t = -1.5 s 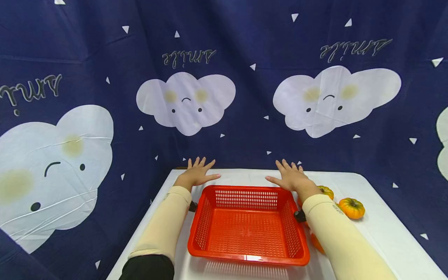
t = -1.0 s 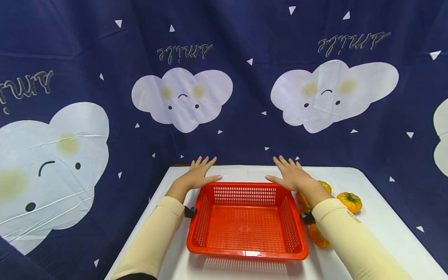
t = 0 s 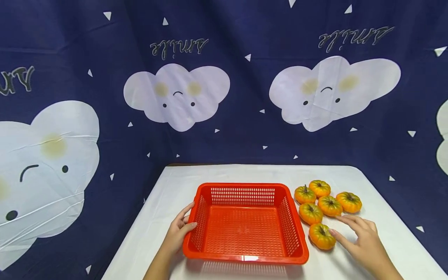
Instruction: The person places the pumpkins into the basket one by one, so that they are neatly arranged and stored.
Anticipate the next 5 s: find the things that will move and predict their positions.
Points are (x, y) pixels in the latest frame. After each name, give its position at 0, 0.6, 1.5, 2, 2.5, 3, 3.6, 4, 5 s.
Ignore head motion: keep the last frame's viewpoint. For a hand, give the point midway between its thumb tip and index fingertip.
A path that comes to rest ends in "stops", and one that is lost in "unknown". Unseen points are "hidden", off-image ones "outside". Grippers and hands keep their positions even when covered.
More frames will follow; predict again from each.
small orange pumpkin: (322, 236) (322, 236) (321, 235) (323, 227) (299, 182) (225, 193) (214, 213) stops
left hand: (195, 213) (195, 213) (196, 213) (198, 211) (199, 202) stops
right hand: (335, 225) (321, 235) (318, 231) (320, 223) (292, 182) (221, 194) (210, 216) (223, 195) (311, 208)

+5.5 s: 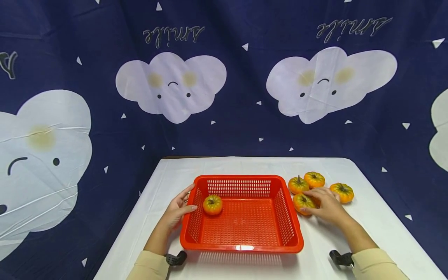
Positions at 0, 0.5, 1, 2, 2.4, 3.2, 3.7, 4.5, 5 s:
small orange pumpkin: (304, 204) (305, 200) (300, 176) (216, 203) (214, 227) (217, 232) stops
right hand: (304, 201) (305, 198) (299, 175) (215, 202) (212, 229) (220, 226) (283, 162) (294, 184) (294, 185)

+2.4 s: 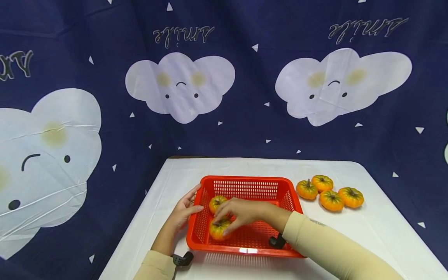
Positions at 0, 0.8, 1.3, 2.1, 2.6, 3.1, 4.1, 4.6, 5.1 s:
small orange pumpkin: (307, 190) (307, 190) (307, 190) (307, 189) (306, 190) (299, 172) (243, 198) (240, 206) (241, 205)
right hand: (219, 230) (227, 228) (291, 165) (302, 187) (302, 188) (294, 172) (238, 201) (236, 210) (248, 193)

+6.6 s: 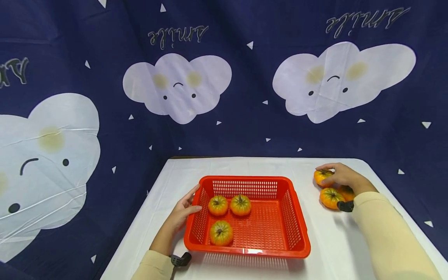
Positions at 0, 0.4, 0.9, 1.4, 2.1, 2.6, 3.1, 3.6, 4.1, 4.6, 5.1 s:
small orange pumpkin: (323, 177) (310, 163) (265, 174) (244, 219) (243, 236) stops
small orange pumpkin: (331, 198) (331, 198) (331, 198) (331, 198) (331, 198) (331, 198) (331, 198) (331, 198) (331, 198) (329, 195) (306, 175)
right hand: (319, 176) (305, 165) (265, 179) (243, 224) (241, 231) (261, 196) (324, 166) (327, 189) (328, 193) (323, 189) (302, 172)

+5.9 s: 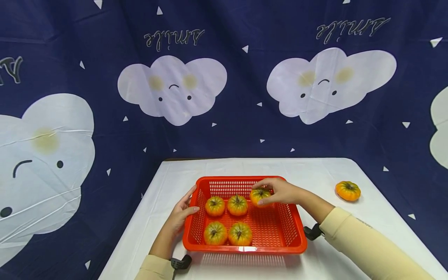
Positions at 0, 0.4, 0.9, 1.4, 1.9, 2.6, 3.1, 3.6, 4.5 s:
small orange pumpkin: (261, 197) (259, 200) (259, 206) (262, 207) stops
small orange pumpkin: (348, 191) (348, 191) (348, 191) (348, 191) (348, 191) (348, 191) (348, 192) (347, 187) (278, 189)
right hand: (256, 196) (253, 201) (253, 208) (257, 203) (301, 173) (355, 183) (348, 184) (345, 180) (275, 189)

